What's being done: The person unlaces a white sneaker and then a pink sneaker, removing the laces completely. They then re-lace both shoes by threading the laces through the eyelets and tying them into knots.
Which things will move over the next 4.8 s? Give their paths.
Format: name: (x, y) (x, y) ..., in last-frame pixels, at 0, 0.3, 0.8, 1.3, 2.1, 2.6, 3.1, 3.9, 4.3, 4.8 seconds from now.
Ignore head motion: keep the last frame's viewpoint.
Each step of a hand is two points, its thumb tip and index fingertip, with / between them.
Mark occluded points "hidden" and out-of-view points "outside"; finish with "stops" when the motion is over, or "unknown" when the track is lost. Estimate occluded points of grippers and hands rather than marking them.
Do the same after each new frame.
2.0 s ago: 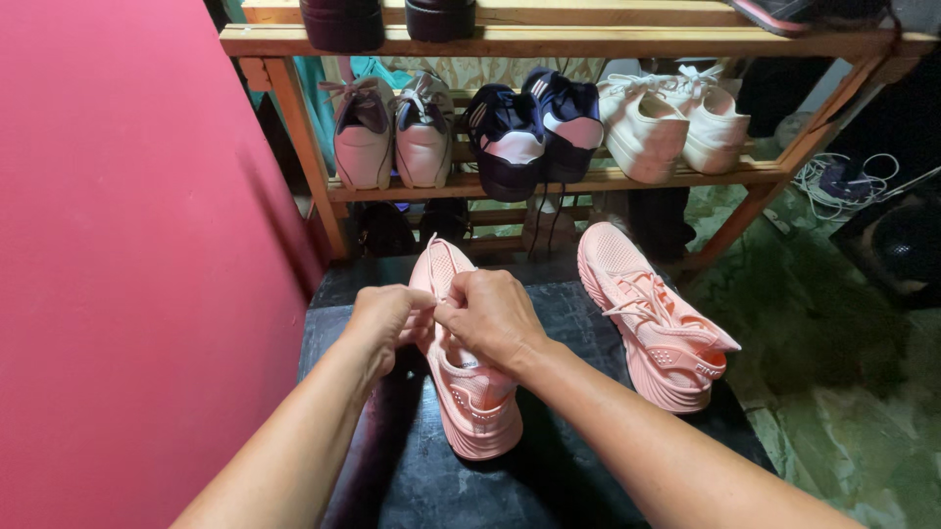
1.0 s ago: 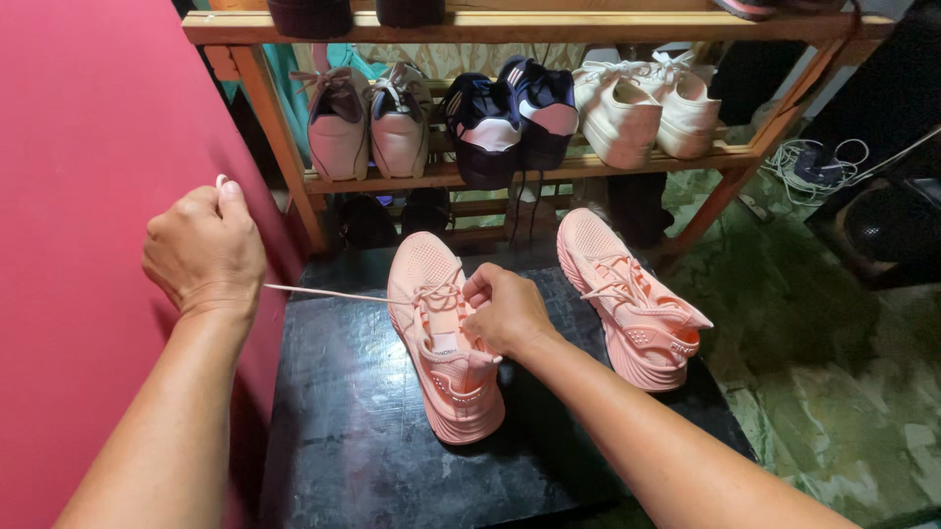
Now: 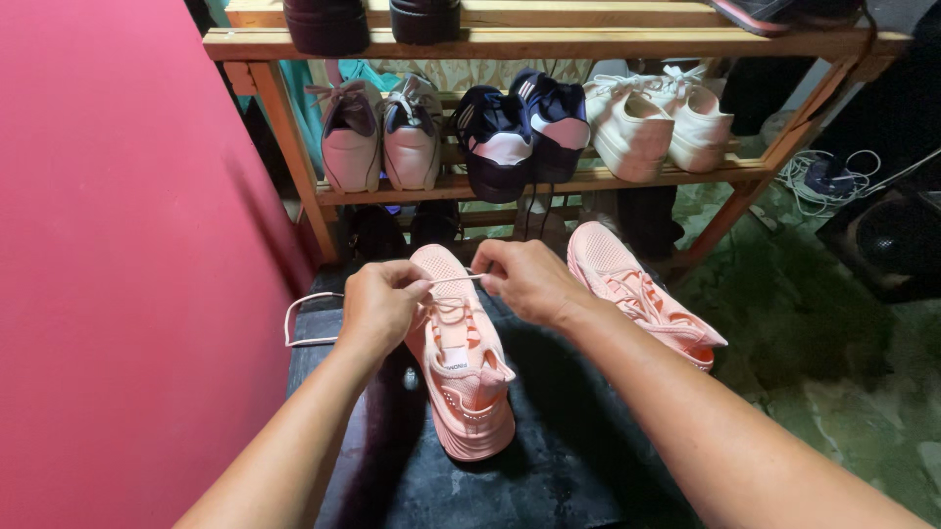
pink sneaker: (460, 353) (460, 353) (460, 353) (460, 353) (474, 363) (473, 361) (477, 364) (463, 366) (456, 353) (458, 355)
pink shoelace: (441, 294) (441, 269) (425, 292) (415, 294) (394, 298) (388, 299) (388, 300) (413, 279) (444, 286) (413, 296)
left hand: (426, 283)/(427, 283) (423, 289)/(426, 260) (381, 219)/(386, 219) (322, 233)/(328, 242) (462, 326)/(461, 329) (471, 314)/(473, 315) (471, 317)/(470, 323) (467, 317)/(461, 332) (339, 125)/(351, 137) (289, 122)/(284, 121)
right hand: (485, 280)/(486, 273) (504, 266)/(509, 270) (504, 272)/(510, 279) (508, 280)/(516, 293) (489, 281)/(487, 278) (475, 290)/(474, 278) (472, 303)/(463, 295) (469, 313)/(467, 307) (468, 302)/(466, 300) (474, 316)/(466, 296)

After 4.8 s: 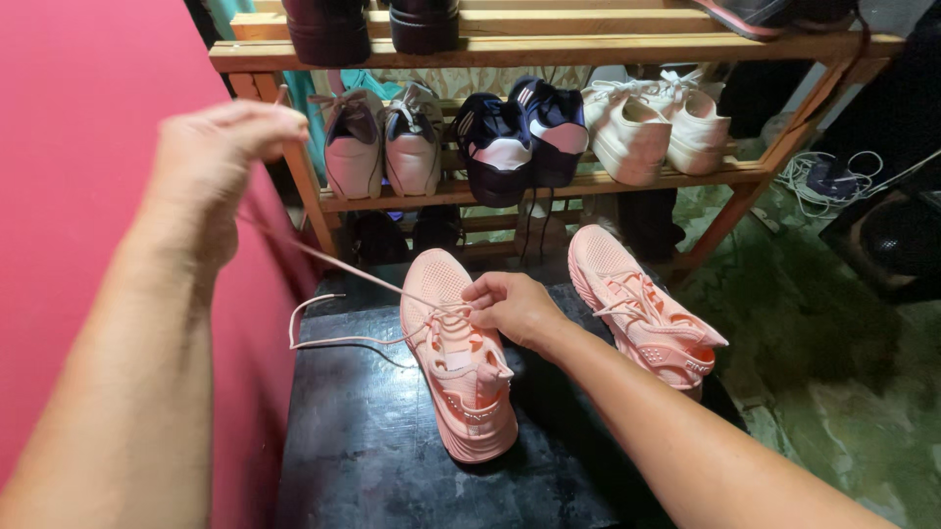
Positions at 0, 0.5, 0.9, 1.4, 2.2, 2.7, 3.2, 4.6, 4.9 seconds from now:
pink sneaker: (457, 357) (462, 359) (464, 360) (465, 369) (457, 356) (457, 356) (457, 356) (464, 377) (464, 378)
pink shoelace: (412, 298) (452, 321) (441, 322) (433, 312) (442, 308) (448, 297) (443, 296) (438, 308) (439, 309)
left hand: (291, 131)/(286, 129) (437, 335)/(432, 324) (426, 310)/(418, 324) (444, 283)/(456, 294) (341, 252)/(346, 259) (389, 282)/(396, 290) (370, 290)/(372, 299) (421, 305)/(412, 304) (425, 309)/(419, 306)
right hand: (473, 319)/(465, 300) (471, 332)/(478, 310) (468, 334)/(471, 317) (453, 329)/(446, 298) (599, 220)/(613, 200) (461, 246)/(460, 255) (455, 276)/(467, 268) (437, 348)/(453, 344) (440, 349)/(454, 343)

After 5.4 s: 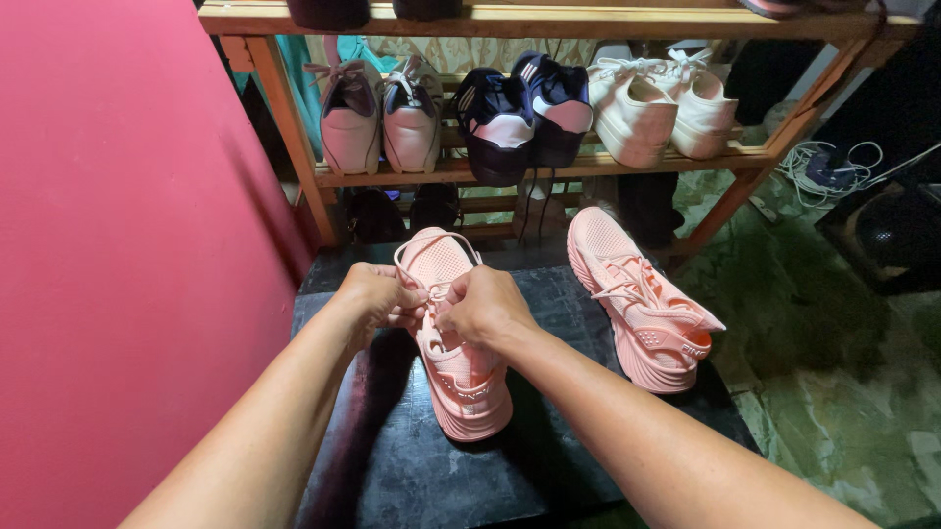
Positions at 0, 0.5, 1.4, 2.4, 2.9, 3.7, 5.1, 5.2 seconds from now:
pink shoelace: (437, 288) (440, 279) (442, 278) (446, 263) stops
left hand: (424, 295)/(417, 291) (424, 299)/(423, 287) (429, 297)/(429, 281) (441, 292)/(440, 281) (440, 321)/(443, 291) (433, 308)/(430, 290) (430, 311)/(430, 299) (431, 311)/(429, 301)
right hand: (441, 324)/(448, 319) (439, 320)/(444, 317) (439, 307)/(447, 318) (441, 311)/(451, 318) (439, 303)/(440, 313) (436, 296)/(438, 301) (445, 303)/(450, 316) (441, 300)/(450, 315)

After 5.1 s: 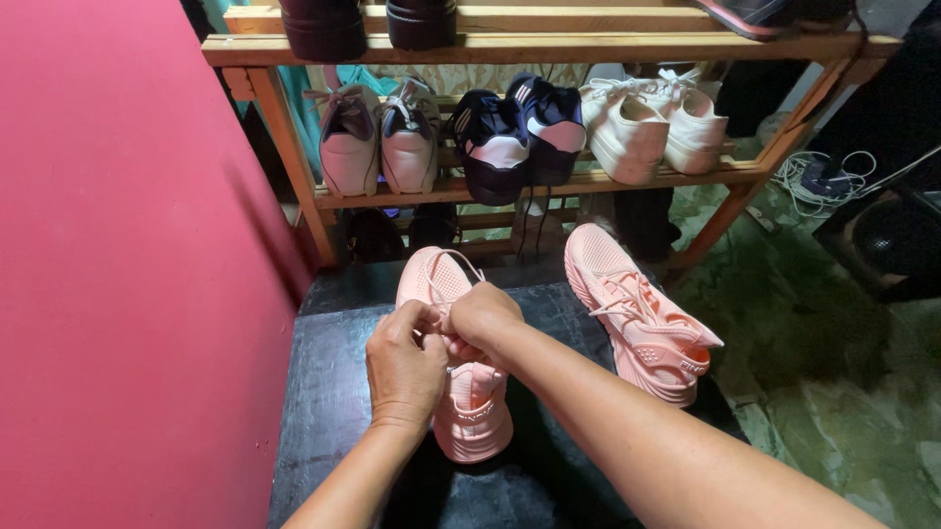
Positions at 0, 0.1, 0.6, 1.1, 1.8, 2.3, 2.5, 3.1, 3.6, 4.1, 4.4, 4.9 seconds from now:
pink sneaker: (468, 375) (467, 373) (465, 374) (459, 370) (459, 390) (455, 357) (459, 358) (458, 358) (458, 358) (458, 358) (471, 367) (475, 363)
pink shoelace: (440, 287) (439, 287) (434, 291) (435, 299) (335, 323) (439, 322) (441, 321) (446, 303) (464, 302) (433, 303) (423, 287) (423, 285)
left hand: (429, 331)/(429, 319) (430, 331)/(429, 322) (429, 332)/(429, 324) (409, 300)/(403, 296) (210, 153)/(206, 141) (413, 316)/(409, 319) (442, 334)/(418, 325) (421, 288)/(418, 295) (472, 277)/(472, 279) (389, 254)/(377, 242) (470, 337)/(459, 331) (468, 323)/(465, 326)
right hand: (444, 323)/(450, 335) (440, 320)/(449, 335) (448, 327)/(446, 333) (439, 316)/(443, 324) (395, 375)/(397, 364) (464, 314)/(456, 296) (470, 324)/(465, 309) (505, 287)/(512, 299) (494, 275)/(504, 296) (515, 251)/(509, 265) (496, 291)/(492, 299) (480, 297)/(484, 301)

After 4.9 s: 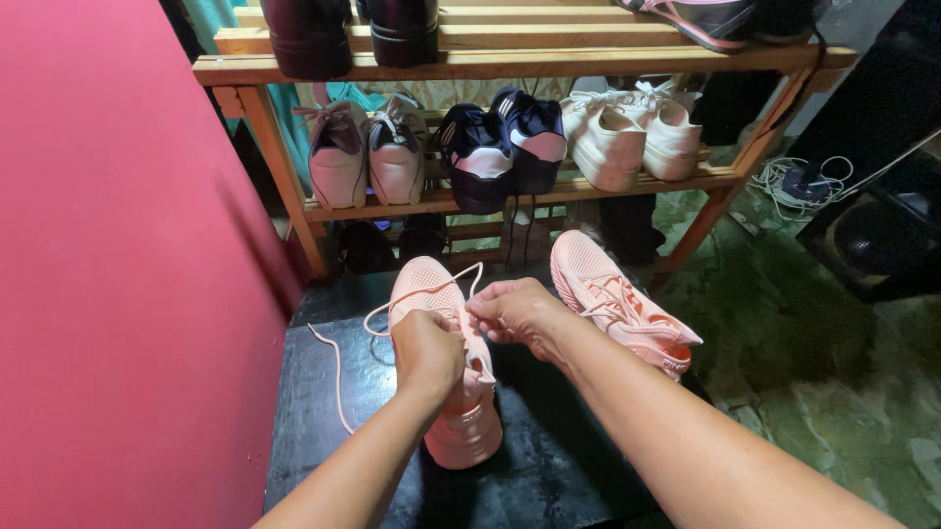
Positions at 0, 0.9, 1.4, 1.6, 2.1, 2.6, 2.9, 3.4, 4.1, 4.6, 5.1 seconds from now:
pink sneaker: (463, 370) (464, 371) (465, 372) (466, 371) (466, 371) (449, 372) stops
pink shoelace: (412, 295) (409, 295) (409, 294) (408, 294) (409, 292) (442, 320) (459, 306) (468, 315) (464, 320) (456, 322) (429, 297)
left hand: (456, 332)/(454, 334) (458, 328)/(454, 338) (460, 331)/(456, 339) (460, 331)/(456, 338) (459, 330)/(453, 342) (450, 296)/(444, 301) (442, 303)/(460, 279) (421, 348)/(406, 337) (427, 357)/(418, 364) (405, 314)/(396, 326) (413, 211)/(435, 238)
right hand: (468, 306)/(472, 310) (461, 320)/(466, 316) (464, 320)/(469, 312) (462, 325)/(466, 317) (461, 328)/(462, 327) (452, 324)/(454, 296) (470, 194)/(456, 213) (634, 61)/(594, 89) (617, 40)/(594, 61) (553, 107)/(529, 124) (435, 251)/(439, 230)

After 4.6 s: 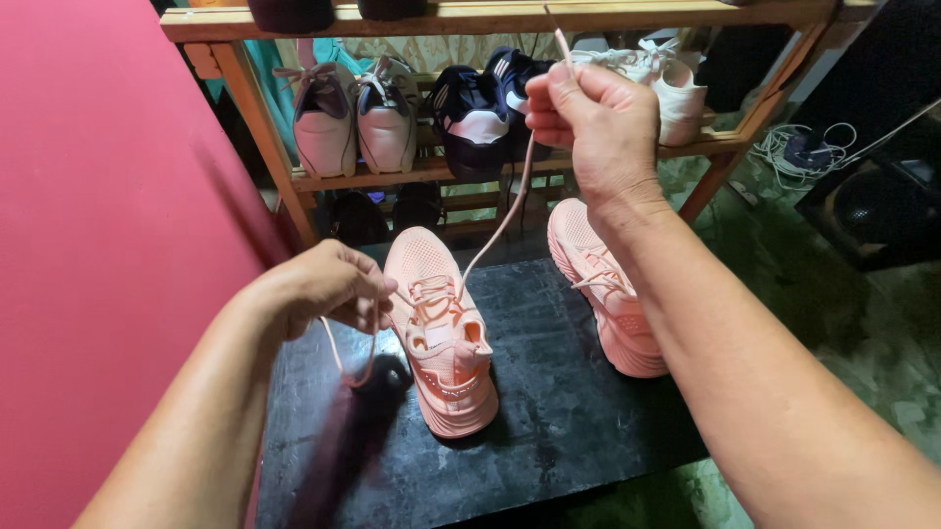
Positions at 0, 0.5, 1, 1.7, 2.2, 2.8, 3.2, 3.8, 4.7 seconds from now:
pink shoelace: (448, 292) (420, 267) (411, 263) (425, 285) (441, 277) (442, 284) (431, 297) (427, 293) (424, 285)
left hand: (396, 286)/(387, 299) (402, 177)/(425, 206) (363, 172)/(389, 198) (383, 200)/(408, 202) (394, 245)/(403, 252) (394, 267)/(402, 271) (394, 278)/(394, 285) (410, 293)/(410, 299) (407, 317)/(409, 313)
right hand: (550, 59)/(524, 80) (426, 219)/(429, 197) (421, 240)/(409, 247) (467, 209)/(453, 261) (489, 192)/(478, 209) (469, 238)/(465, 242) (466, 323)/(463, 312) (432, 337)/(437, 310) (417, 344)/(434, 322)

